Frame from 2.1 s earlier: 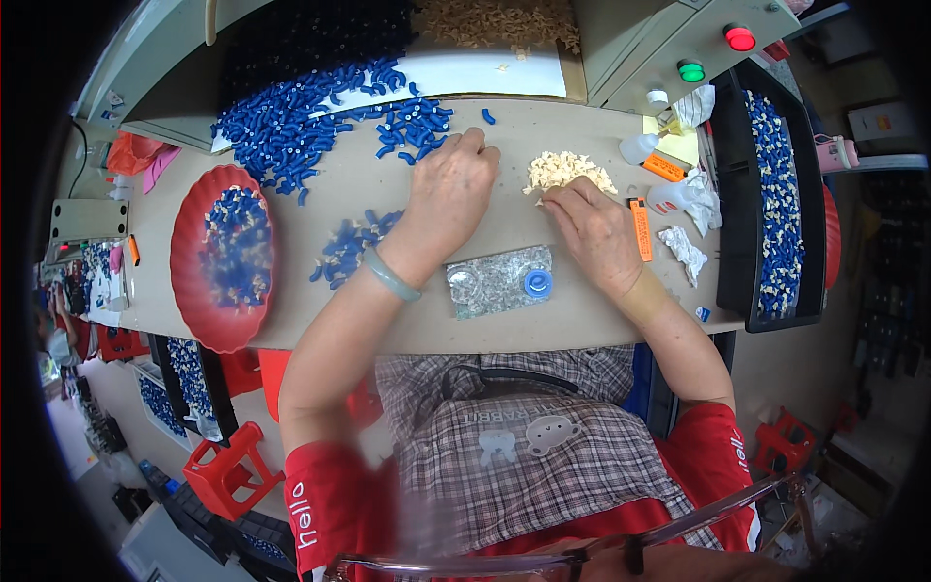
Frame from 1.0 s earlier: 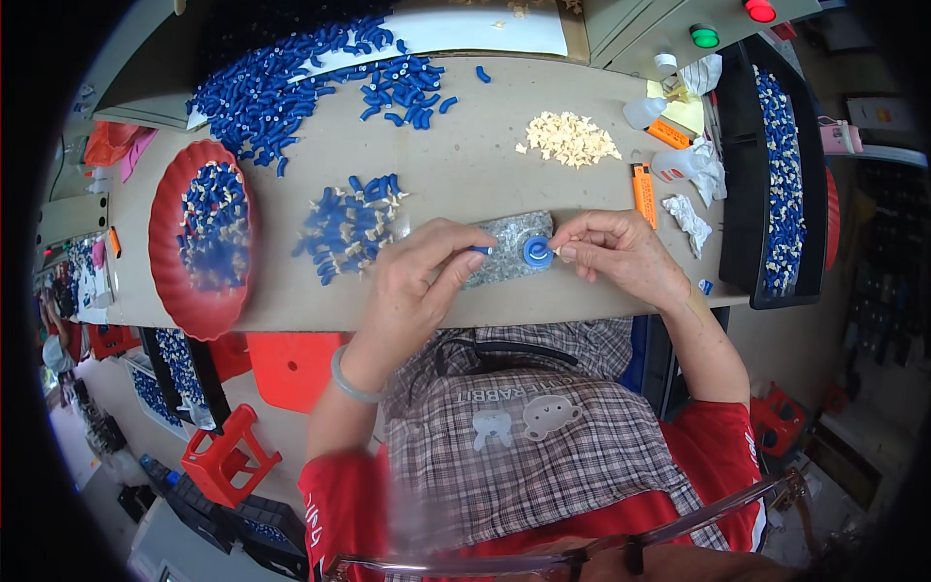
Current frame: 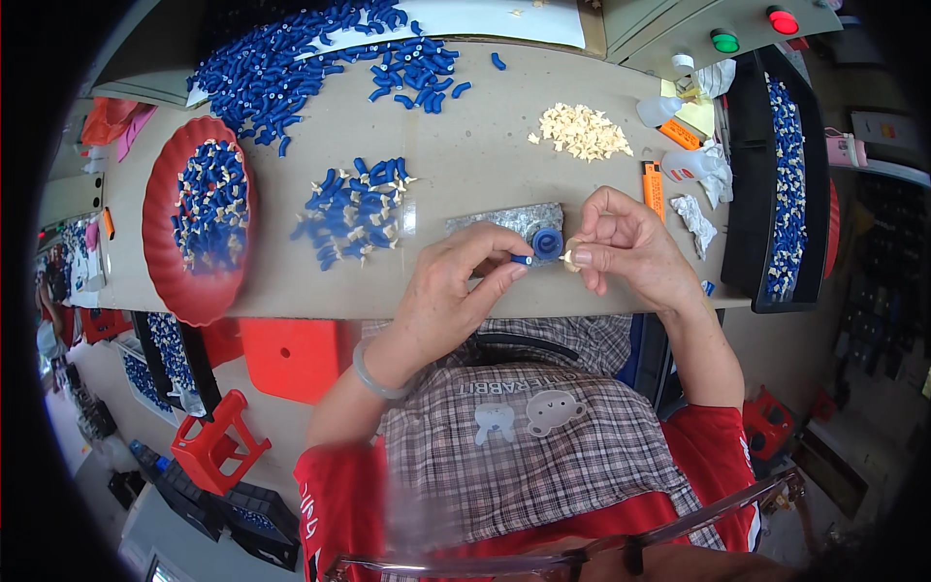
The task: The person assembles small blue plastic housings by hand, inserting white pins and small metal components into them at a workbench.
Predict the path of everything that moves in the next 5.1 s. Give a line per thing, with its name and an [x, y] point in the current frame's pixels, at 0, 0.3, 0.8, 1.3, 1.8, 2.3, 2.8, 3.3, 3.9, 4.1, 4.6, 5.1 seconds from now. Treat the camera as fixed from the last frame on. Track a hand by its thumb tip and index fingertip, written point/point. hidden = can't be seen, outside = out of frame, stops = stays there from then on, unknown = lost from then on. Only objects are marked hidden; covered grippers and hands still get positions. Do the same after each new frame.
small cream-white plastic pin: [566, 258] [547, 270] [542, 272] [540, 269] hidden hidden hidden hidden hidden hidden hidden hidden
small curved blue plastic housing: hidden hidden hidden hidden hidden hidden hidden hidden hidden [457, 124] [519, 245] [526, 258]
small cream-white plastic pin: hidden hidden hidden hidden hidden [587, 186] [578, 210] [567, 237] [559, 246] [560, 248] [562, 253] [542, 262]
left hand: [522, 267]/[524, 250] [527, 273]/[529, 254] [528, 276]/[532, 258] [526, 274]/[530, 258] [334, 225]/[340, 205] [388, 132]/[405, 92] [406, 107]/[415, 90] [430, 108]/[438, 98] [434, 100]/[443, 93] [449, 128]/[453, 110] [518, 249]/[527, 231] [526, 263]/[531, 247]
right hand: [572, 251]/[585, 232] [555, 265]/[569, 242] [550, 267]/[564, 246] [544, 264]/[567, 243] [600, 169]/[599, 158] [597, 192]/[600, 182] [596, 196]/[594, 186] [576, 237]/[567, 228] [561, 246]/[577, 228] [564, 248]/[579, 227] [569, 248]/[582, 224] [550, 257]/[566, 235]

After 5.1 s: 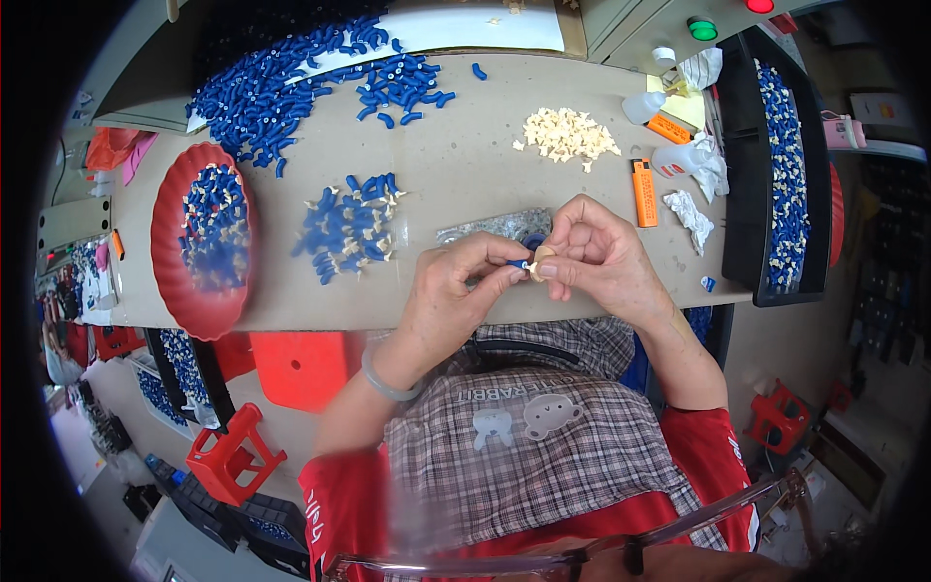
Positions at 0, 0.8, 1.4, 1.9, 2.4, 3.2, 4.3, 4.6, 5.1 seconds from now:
small curved blue plastic housing: hidden hidden hidden hidden hidden [431, 223] [520, 272] [521, 272] hidden
small cream-white plastic pin: hidden hidden hidden hidden hidden [553, 252] [535, 271] stops
left hand: [518, 270]/[522, 254] [514, 268]/[520, 259] [517, 266]/[524, 256] [344, 216]/[351, 188] [406, 127]/[413, 113] [427, 232]/[424, 217] [523, 278]/[519, 260] [522, 280]/[518, 265] [518, 279]/[523, 270]
right hand: [540, 263]/[556, 240] [538, 265]/[556, 236] [550, 256]/[563, 238] [587, 171]/[594, 162] [588, 200]/[590, 194] [554, 251]/[562, 237] [546, 265]/[556, 245] [542, 268]/[554, 246] [537, 272]/[553, 245]

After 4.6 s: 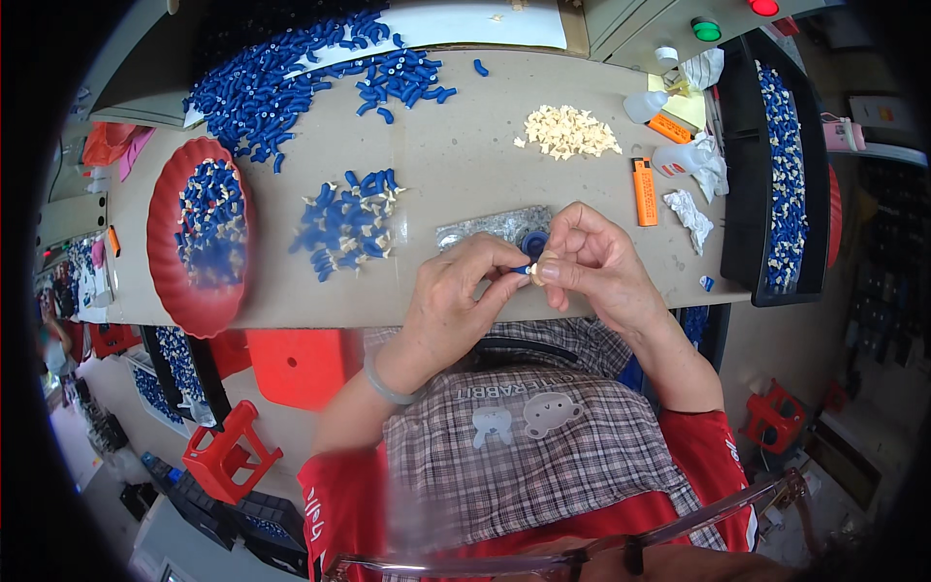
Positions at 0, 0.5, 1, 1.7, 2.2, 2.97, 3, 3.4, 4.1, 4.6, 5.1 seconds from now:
small curved blue plastic housing: [521, 269] hidden hidden [511, 263] [478, 249] hidden hidden hidden hidden hidden hidden
small cream-white plastic pin: [532, 269] [532, 273] [529, 271] [511, 249] [475, 242] hidden hidden hidden hidden hidden hidden
small curved blue plastic housing: hidden hidden hidden hidden hidden [386, 116] [386, 116] [382, 120] [438, 158] [486, 224] [486, 226]
left hand: [522, 277]/[517, 262] [518, 276]/[523, 267] [515, 275]/[521, 264] [507, 266]/[513, 238] [480, 260]/[486, 235] [355, 150]/[357, 119] [359, 138]/[363, 108] [371, 124]/[381, 111] [429, 160]/[433, 154] [477, 229]/[481, 211] [472, 225]/[478, 220]
right hand: [542, 265]/[554, 244] [536, 269]/[553, 242] [533, 268]/[552, 241] [583, 228]/[574, 218] [589, 214]/[587, 203] [570, 162]/[577, 160] [574, 162]/[580, 160] [581, 171]/[579, 162] [574, 169]/[571, 162] stops

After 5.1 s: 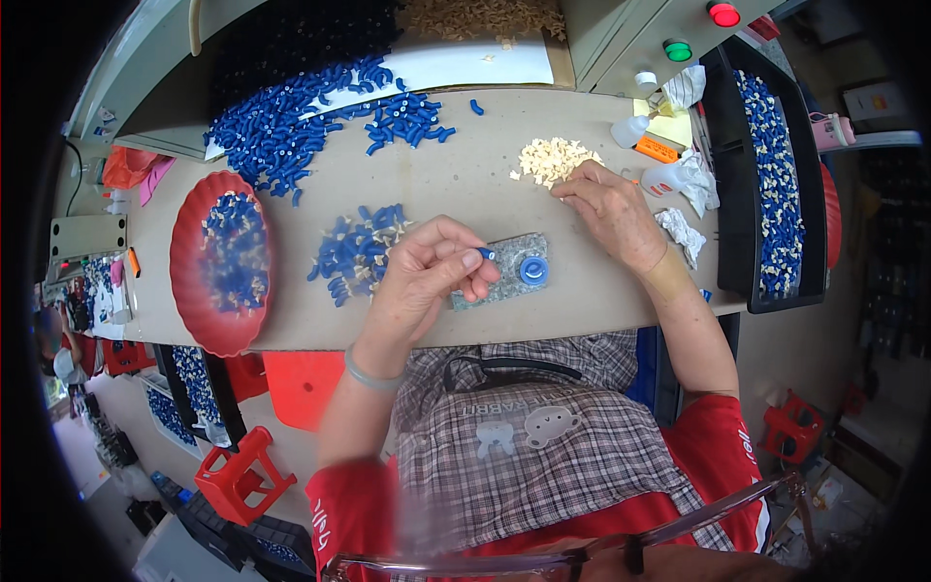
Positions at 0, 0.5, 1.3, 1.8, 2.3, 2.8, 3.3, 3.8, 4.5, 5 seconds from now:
small curved blue plastic housing: [486, 253] [498, 265] [500, 267] [503, 268] [502, 270] [501, 268] [496, 263] [489, 261] [492, 262] [516, 275]
small cream-white plastic pin: hidden [570, 207] [575, 221] [569, 226] [574, 238] [568, 243] [561, 257] [548, 265] [547, 269] [566, 257]
left hand: [474, 253]/[479, 247] [487, 257]/[494, 254] [485, 261]/[505, 257] [492, 270]/[506, 258] [492, 267]/[506, 258] [488, 267]/[506, 258] [484, 267]/[504, 255] [482, 263]/[494, 254] [485, 266]/[495, 255] [514, 285]/[521, 265]
right hand: [573, 198]/[562, 193] [573, 209]/[570, 203] [581, 218]/[571, 209] [575, 225]/[569, 219] [579, 240]/[575, 230] [575, 242]/[567, 236] [569, 257]/[566, 247] [562, 270]/[554, 260] [560, 274]/[564, 262] [572, 260]/[600, 228]

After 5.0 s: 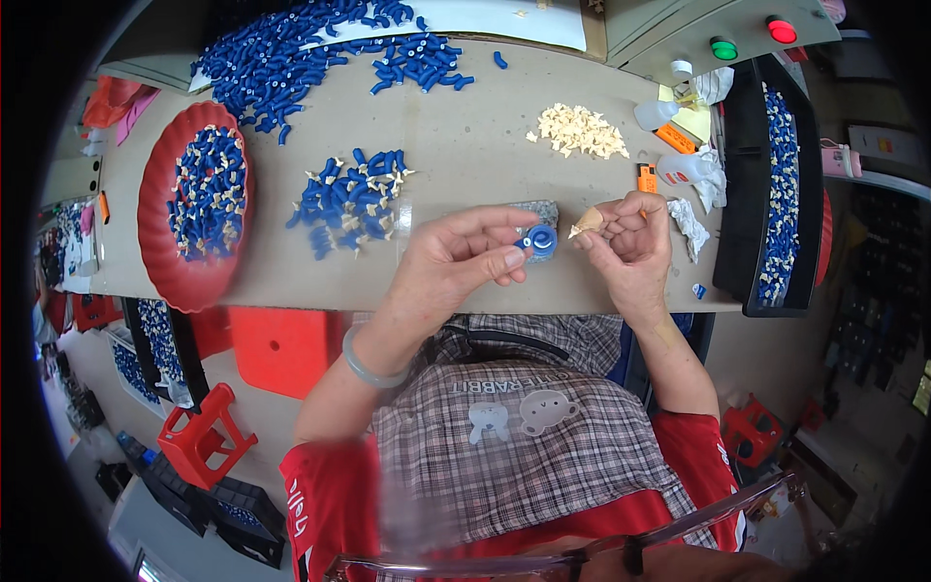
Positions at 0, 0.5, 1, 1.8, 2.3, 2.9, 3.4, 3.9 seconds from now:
small curved blue plastic housing: [524, 243] [537, 254] stops
small cream-white plastic pin: [575, 231] [571, 239] [555, 251] [553, 255] [548, 258] [548, 258] [541, 251] [541, 253]
left hand: [522, 254]/[530, 233] [534, 263]/[540, 248] [534, 267]/[543, 250] [534, 266]/[544, 254] [536, 269]/[542, 256] [537, 266]/[544, 260] [532, 258]/[539, 256] [532, 259]/[539, 256]
right hand: [580, 235]/[615, 206] [576, 244]/[622, 215] [564, 255]/[604, 242] [560, 262]/[599, 250] [555, 264]/[580, 262] [559, 265]/[574, 254] [552, 257]/[554, 241] [556, 258]/[551, 240]

